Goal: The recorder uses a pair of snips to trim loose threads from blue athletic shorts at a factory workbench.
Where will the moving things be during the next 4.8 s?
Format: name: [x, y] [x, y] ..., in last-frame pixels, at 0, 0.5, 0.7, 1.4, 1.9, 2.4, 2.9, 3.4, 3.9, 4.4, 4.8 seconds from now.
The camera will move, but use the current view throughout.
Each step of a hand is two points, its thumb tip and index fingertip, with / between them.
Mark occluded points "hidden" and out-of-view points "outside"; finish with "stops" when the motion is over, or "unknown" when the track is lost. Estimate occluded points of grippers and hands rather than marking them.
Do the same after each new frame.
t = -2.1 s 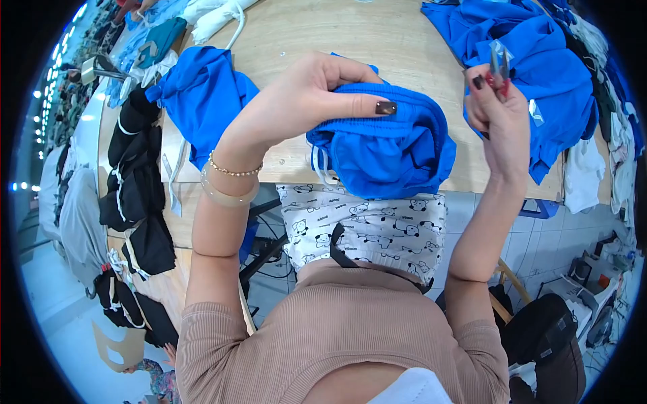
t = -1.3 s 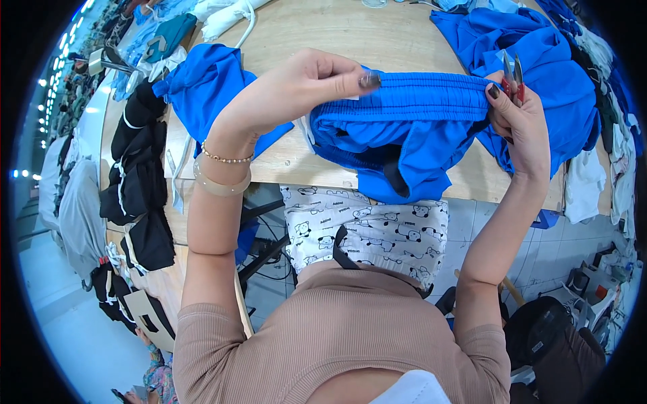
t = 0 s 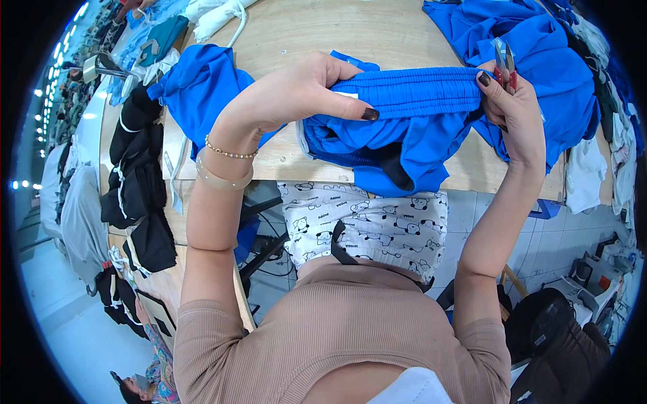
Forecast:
blue athletic shorts: [396, 125] [379, 123] [379, 125] [378, 124] [380, 123] [378, 123] [387, 113] [385, 119] stops
red-handled thread snips: [504, 69] [438, 127] [419, 135] [414, 132] [411, 132] [434, 127] [424, 164] [440, 127] [429, 126] [423, 140] [424, 140]
left hand: [365, 116]/[368, 108] [385, 104]/[389, 102] [384, 105]/[386, 99] [381, 106]/[383, 100] [387, 104]/[387, 99] [382, 106]/[383, 99] [360, 113]/[363, 94] [361, 152]/[374, 135] [364, 152]/[375, 139] [370, 157]/[381, 146] [368, 152]/[379, 140]
right hand: [480, 74]/[476, 76] [437, 139]/[418, 141] [414, 142]/[396, 150] [412, 131]/[396, 144] [416, 120]/[401, 154] [444, 115]/[421, 150] [400, 157]/[403, 149] [447, 130]/[443, 119] [423, 147]/[445, 123] [430, 146]/[449, 126] [430, 148]/[450, 124]

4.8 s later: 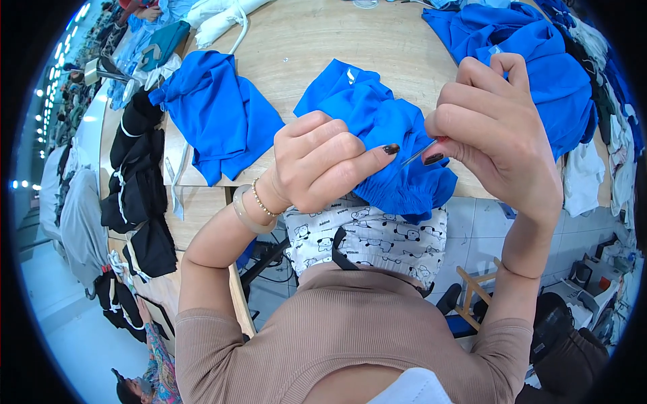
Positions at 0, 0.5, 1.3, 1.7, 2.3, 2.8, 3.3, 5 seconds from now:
red-handled thread snips: [425, 149] [422, 146] [424, 137] [423, 140] [412, 143] [448, 155] [485, 94] [403, 215]
left hand: [369, 161]/[380, 150] [371, 162]/[382, 150] [368, 165]/[381, 151] [367, 167]/[381, 152] [366, 159]/[377, 145] [346, 101]/[343, 85] [322, 114]/[327, 103] [371, 136]/[377, 107]
right hand: [430, 157]/[450, 134] [430, 156]/[448, 130] [423, 146]/[429, 136] [414, 157]/[427, 144] [410, 154]/[416, 139] [397, 177]/[423, 133] [451, 85]/[442, 87] [398, 187]/[401, 161]

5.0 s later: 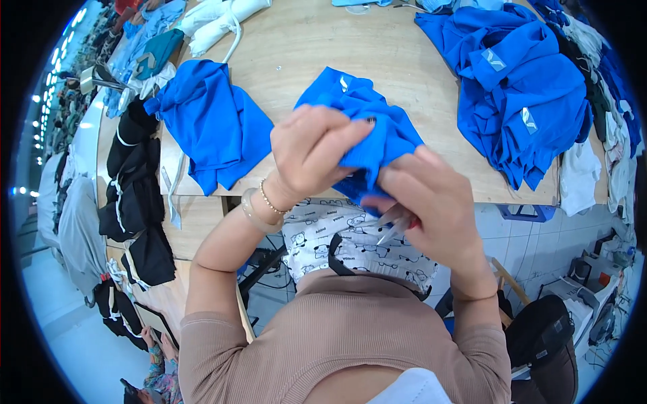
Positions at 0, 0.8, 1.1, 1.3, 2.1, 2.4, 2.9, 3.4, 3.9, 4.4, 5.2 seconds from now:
blue athletic shorts: [372, 136] [370, 151] stops
red-handled thread snips: [397, 223] [409, 176] [410, 178] [412, 183] [416, 195] [414, 192] [413, 192] [412, 187] stops
left hand: [365, 146]/[370, 117] [365, 191]/[375, 184] [365, 195]/[379, 187] [367, 197]/[381, 189] [373, 200]/[386, 197] [373, 199]/[386, 194] [373, 199]/[385, 194] [369, 201]/[384, 194] [370, 202]/[384, 196] [371, 202]/[384, 194] [366, 201]/[379, 187]
right hand: [392, 196]/[395, 171] [416, 184]/[430, 168] [417, 187]/[430, 168] [421, 193]/[433, 174] [433, 203]/[443, 181] [432, 198]/[443, 176] [433, 197]/[441, 176] [424, 187]/[429, 176] [413, 197]/[420, 189] [416, 193]/[423, 185] [419, 198]/[420, 186]

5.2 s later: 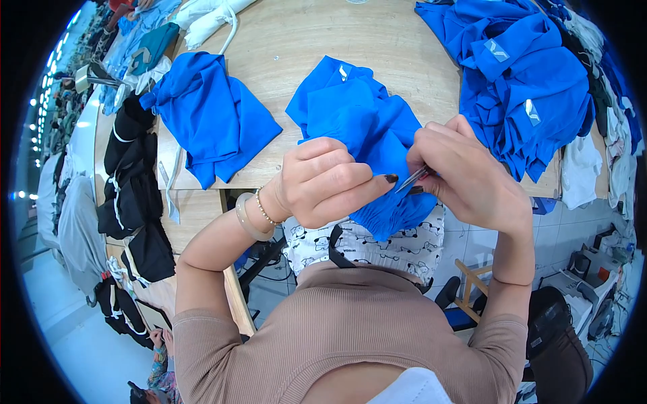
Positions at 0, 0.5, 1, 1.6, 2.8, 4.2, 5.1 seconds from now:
blue athletic shorts: [370, 141] [370, 138] [358, 138] [371, 154] [356, 154] [352, 140] [352, 136]
red-handled thread snips: [416, 177] [407, 180] [412, 149] [410, 106] [431, 96] [403, 159] [401, 158]
left hand: [367, 192]/[381, 177] [365, 189]/[380, 172] [321, 133]/[309, 121] [356, 166]/[362, 154] [364, 176]/[368, 154] [361, 152]/[360, 140] [354, 151]/[364, 133]
right hand: [421, 188]/[422, 176] [415, 179]/[418, 174] [374, 156]/[389, 151] [385, 114]/[350, 98] [397, 121]/[397, 111] [400, 175]/[392, 131] [402, 182]/[389, 135]

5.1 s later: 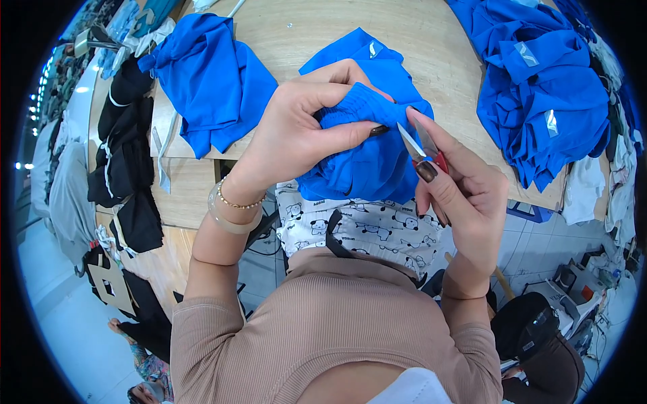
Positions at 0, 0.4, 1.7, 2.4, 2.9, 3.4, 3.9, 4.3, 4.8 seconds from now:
blue athletic shorts: [374, 117] [375, 117] [375, 107] [389, 117] [380, 137] [381, 126] [375, 120] [370, 115] [370, 115]
red-handled thread snips: [426, 149] [424, 148] [438, 118] [446, 50] [444, 73] [475, 81] [434, 143] [422, 137] [422, 139]
left hand: [374, 134]/[388, 116] [371, 141]/[384, 116] [386, 128]/[393, 111] [372, 126]/[390, 114] [382, 131]/[378, 113] [379, 142]/[385, 126] [377, 129]/[380, 115] stops
right hand: [423, 176]/[415, 122] [419, 174]/[413, 119] [412, 115]/[422, 110] [432, 57]/[418, 56] [403, 92]/[409, 88] [453, 91]/[442, 75] [427, 152]/[426, 149] [416, 145]/[414, 145] [416, 147]/[414, 144]

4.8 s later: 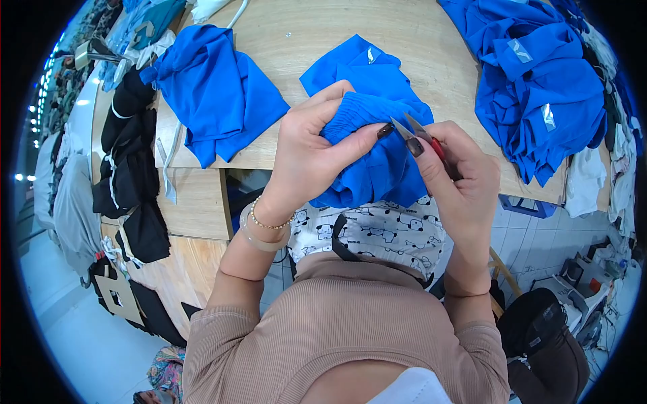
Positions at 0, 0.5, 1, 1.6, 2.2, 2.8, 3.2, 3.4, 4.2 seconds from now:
red-handled thread snips: [423, 140] [425, 140] [425, 140] [425, 141] [442, 136] [432, 143] [429, 142] [428, 143] [423, 139]
right hand: [417, 148]/[416, 145] [418, 147]/[418, 144] [418, 146]/[416, 143] [416, 145]/[415, 142] [434, 145]/[431, 138] [425, 151]/[422, 151] [423, 150]/[422, 147] [422, 150]/[421, 147] [419, 148]/[415, 144]

